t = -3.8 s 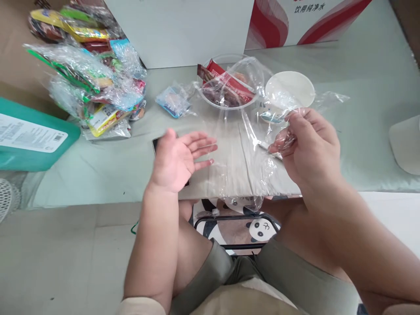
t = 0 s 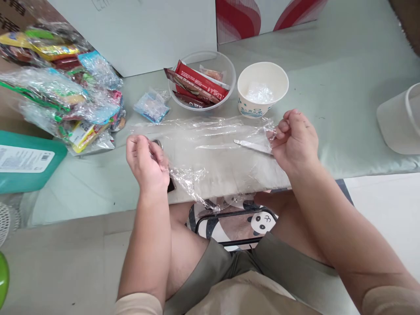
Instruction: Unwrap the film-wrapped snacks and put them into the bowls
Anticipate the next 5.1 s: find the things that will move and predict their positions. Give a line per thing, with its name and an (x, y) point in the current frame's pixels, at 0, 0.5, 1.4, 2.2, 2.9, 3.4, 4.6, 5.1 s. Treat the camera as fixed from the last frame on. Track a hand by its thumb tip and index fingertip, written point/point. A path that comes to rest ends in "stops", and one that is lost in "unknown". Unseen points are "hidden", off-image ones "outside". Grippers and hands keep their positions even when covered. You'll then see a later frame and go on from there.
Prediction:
clear plastic film sheet: (210, 157) (206, 162) (214, 157) (211, 187) (211, 189) (213, 187) (213, 172) (243, 160)
left hand: (145, 127)/(147, 145) (147, 128)/(148, 145) (148, 137)/(149, 146) (237, 156)/(236, 164) (231, 156)/(230, 167) (225, 153)/(218, 169) (187, 135)/(185, 138) (200, 143)/(198, 140)
right hand: (286, 104)/(283, 121) (262, 130)/(246, 136) (265, 120)/(257, 132) (234, 179)/(226, 188) (232, 179)/(224, 191) (235, 178)/(223, 186) (248, 151)/(238, 155) (307, 128)/(283, 142)

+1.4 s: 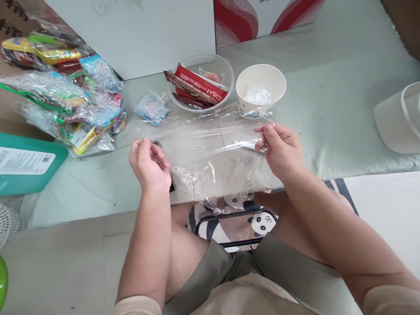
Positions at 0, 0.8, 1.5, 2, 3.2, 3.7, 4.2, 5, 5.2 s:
clear plastic film sheet: (213, 157) (210, 187) (210, 189) (212, 187) (213, 172) (242, 161) (203, 137) (197, 139) (199, 141)
left hand: (149, 138)/(149, 147) (235, 156)/(235, 164) (230, 156)/(229, 167) (224, 153)/(217, 170) (187, 136)/(185, 139) (200, 144)/(198, 141) (163, 123)/(162, 134) (145, 125)/(140, 137) (145, 127)/(144, 137)
right hand: (263, 121)/(256, 133) (233, 179)/(225, 188) (231, 179)/(224, 191) (235, 178)/(223, 186) (247, 151)/(237, 156) (303, 128)/(281, 142) (278, 128)/(249, 125) (257, 127)/(261, 130) (263, 125)/(265, 128)

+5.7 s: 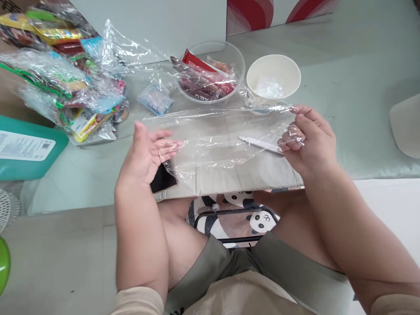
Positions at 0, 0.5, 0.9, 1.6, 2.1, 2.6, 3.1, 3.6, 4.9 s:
clear plastic film sheet: (210, 123) (220, 130) (215, 127) (190, 132) (178, 168) (187, 211) (199, 176) (175, 173) (222, 158)
left hand: (140, 115)/(169, 135) (193, 174)/(194, 159) (183, 176)/(189, 158) (90, 164)/(182, 146) (138, 132)/(196, 136) (134, 135)/(197, 167) (187, 145)/(183, 155) (166, 118)/(189, 113) (167, 125)/(180, 137)
right hand: (289, 111)/(294, 112) (299, 114)/(308, 108) (297, 117)/(302, 109) (284, 123)/(280, 115) (257, 172)/(241, 168) (262, 178)/(243, 176) (260, 145)/(251, 139) (231, 154)/(230, 131) (303, 96)/(283, 128)

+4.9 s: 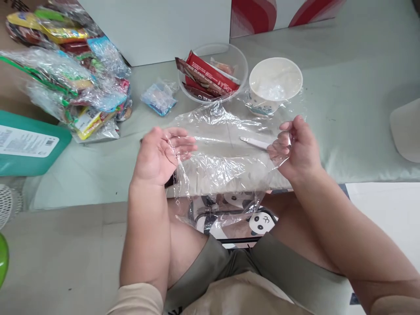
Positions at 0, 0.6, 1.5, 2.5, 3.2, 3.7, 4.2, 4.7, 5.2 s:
clear plastic film sheet: (223, 157) (227, 143) (228, 138) (218, 159) (219, 159) (234, 139) (233, 133) (233, 158) (233, 145)
left hand: (171, 124)/(182, 136) (166, 143)/(148, 124) (145, 129)/(135, 139) (193, 160)/(182, 118) (182, 134)/(163, 121) (225, 147)/(214, 131) (207, 154)/(213, 137) (224, 168)/(214, 147) (224, 149)/(216, 146)
right hand: (304, 98)/(284, 130) (295, 136)/(313, 102) (304, 136)/(328, 138) (280, 141)/(283, 117) (245, 155)/(251, 168) (260, 129)/(245, 143) (250, 162)/(256, 127) (249, 160)/(255, 159) (240, 155)/(243, 154)

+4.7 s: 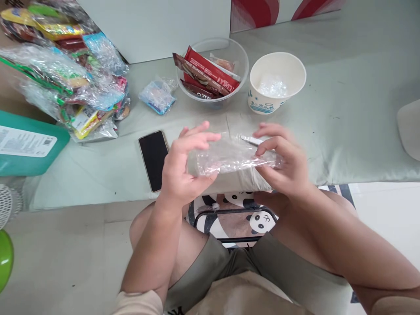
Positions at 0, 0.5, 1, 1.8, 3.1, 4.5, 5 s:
clear plastic film sheet: (233, 157) (233, 144) (230, 159) (226, 161) (232, 159) (233, 156) (228, 159)
left hand: (223, 168)/(213, 147) (224, 148)/(215, 145) (215, 154)/(221, 146) (211, 157)/(209, 152) (229, 167)/(234, 143) (236, 150)/(227, 158) (224, 148)/(217, 170)
right hand: (250, 160)/(256, 159) (240, 154)/(243, 153) (247, 153)/(237, 137) (247, 154)/(252, 161) (233, 173)/(221, 163) (232, 159)/(233, 159) (230, 156)/(239, 161)

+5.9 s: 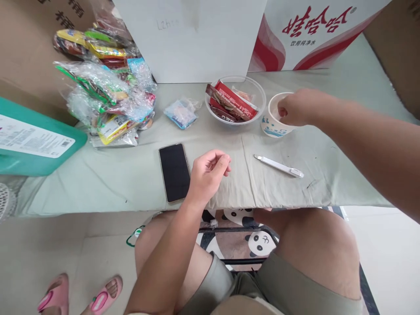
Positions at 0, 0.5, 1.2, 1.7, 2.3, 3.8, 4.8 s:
blue film-wrapped snack packet: (181, 113) (181, 113) (182, 135) (238, 160) (239, 149) (239, 150) (215, 139)
white utility knife: (280, 166) (280, 166) (280, 166) (280, 166) (280, 166) (251, 167) (268, 159)
left hand: (230, 157)/(230, 166) (157, 139)/(159, 153) (147, 142)/(146, 156) (240, 164)/(236, 153) (244, 152)/(236, 149) (245, 159)/(232, 141) (207, 142)/(200, 130)
right hand: (272, 107)/(277, 109) (243, 82)/(244, 90) (185, 149)/(181, 124) (247, 174)/(258, 149) (247, 171)/(236, 162) (248, 173)/(249, 177) (274, 164)/(268, 161)

